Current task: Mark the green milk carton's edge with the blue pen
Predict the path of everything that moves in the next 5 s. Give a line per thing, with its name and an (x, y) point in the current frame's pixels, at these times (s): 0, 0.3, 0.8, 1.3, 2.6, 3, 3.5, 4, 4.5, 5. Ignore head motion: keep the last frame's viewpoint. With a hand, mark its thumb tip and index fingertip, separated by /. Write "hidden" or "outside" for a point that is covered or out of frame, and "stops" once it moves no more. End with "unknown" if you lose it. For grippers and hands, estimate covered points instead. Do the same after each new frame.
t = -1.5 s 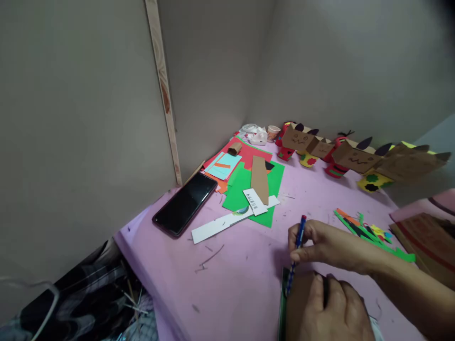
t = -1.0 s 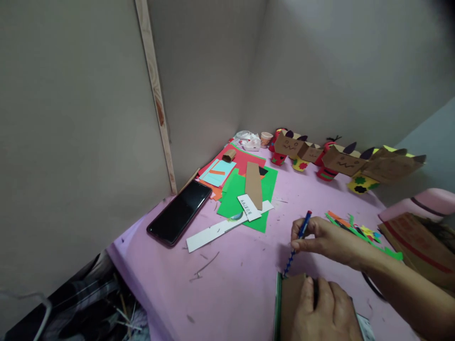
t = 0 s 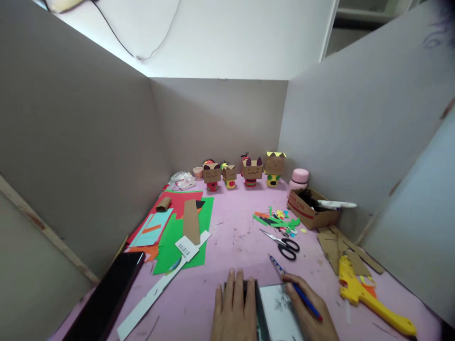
blue pen with red end: (296, 288) (305, 287) (311, 290) (306, 290) (316, 270) (312, 271) (309, 274) (310, 275) (315, 275) (316, 276)
small open cardboard box frame: (242, 313) (237, 305) (211, 246) (209, 242) (211, 243) (211, 243) (211, 243) (214, 240) (295, 313) (295, 317)
left hand: (243, 314)/(252, 282) (261, 332)/(238, 260) (231, 260)/(217, 223) (228, 254)/(219, 223) (198, 280)/(196, 260) (219, 257)/(215, 216) (208, 274)/(209, 224) (216, 256)/(219, 217) outside/(297, 272) outside/(288, 268)
right hand: (287, 286)/(281, 280) (296, 283)/(289, 279) (301, 281)/(295, 275) (295, 286)/(292, 277) (306, 266)/(301, 260) (303, 270)/(298, 263) stops

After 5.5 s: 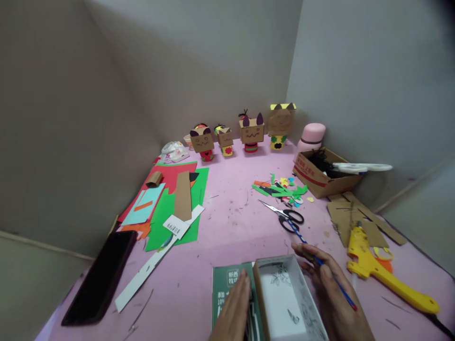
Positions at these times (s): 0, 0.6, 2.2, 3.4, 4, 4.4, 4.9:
blue pen with red end: (321, 267) (318, 283) (330, 284) (323, 284) (319, 286) (306, 287) (304, 285)
small open cardboard box frame: (287, 301) (287, 301) (267, 299) (267, 304) (268, 311) (270, 312) (272, 307)
left hand: outside/(246, 281) outside/(226, 271) (264, 317)/(267, 265) outside/(269, 262) outside/(230, 264) outside/(235, 269) outside/(237, 271)
right hand: (321, 268)/(305, 251) (310, 283)/(298, 267) (321, 279)/(308, 265) (313, 280)/(301, 269) (313, 292)/(301, 268) (305, 299)/(292, 269) unknown

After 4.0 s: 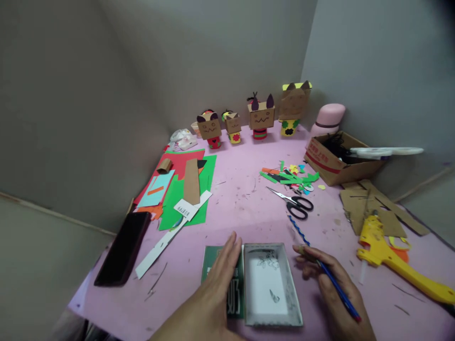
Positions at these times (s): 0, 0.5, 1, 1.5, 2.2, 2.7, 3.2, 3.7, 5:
blue pen with red end: (323, 267) (309, 267) (307, 264) (304, 262) (322, 260) (330, 263) (342, 279) (323, 282) (325, 316)
small open cardboard box frame: (270, 285) (273, 286) (276, 282) (272, 282) (268, 276) stops
left hand: outside/(235, 242) (256, 337)/(239, 247) (259, 337)/(242, 249) (249, 304)/(230, 243) (257, 280)/(285, 248) (288, 310)/(288, 246) (289, 309)/(288, 244) (291, 309)/(288, 243) (291, 303)/(285, 245)
right hand: (316, 272)/(305, 250) (307, 277)/(295, 250) unknown

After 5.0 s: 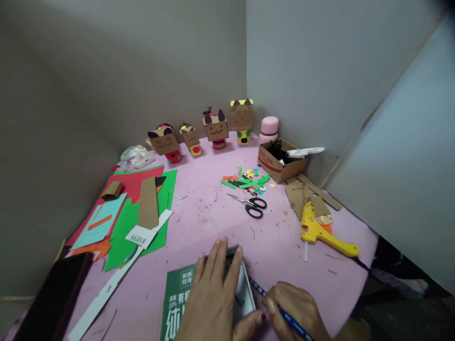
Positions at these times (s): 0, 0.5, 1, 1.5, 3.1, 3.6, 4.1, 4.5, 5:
blue pen with red end: (279, 309) hidden hidden hidden hidden hidden outside outside outside
left hand: (253, 309)/(243, 251) (251, 307)/(242, 251) (252, 306)/(242, 253) (253, 309)/(241, 252) (256, 312)/(243, 252) (258, 311)/(244, 253) (259, 307)/(244, 253) (262, 303)/(245, 251) unknown

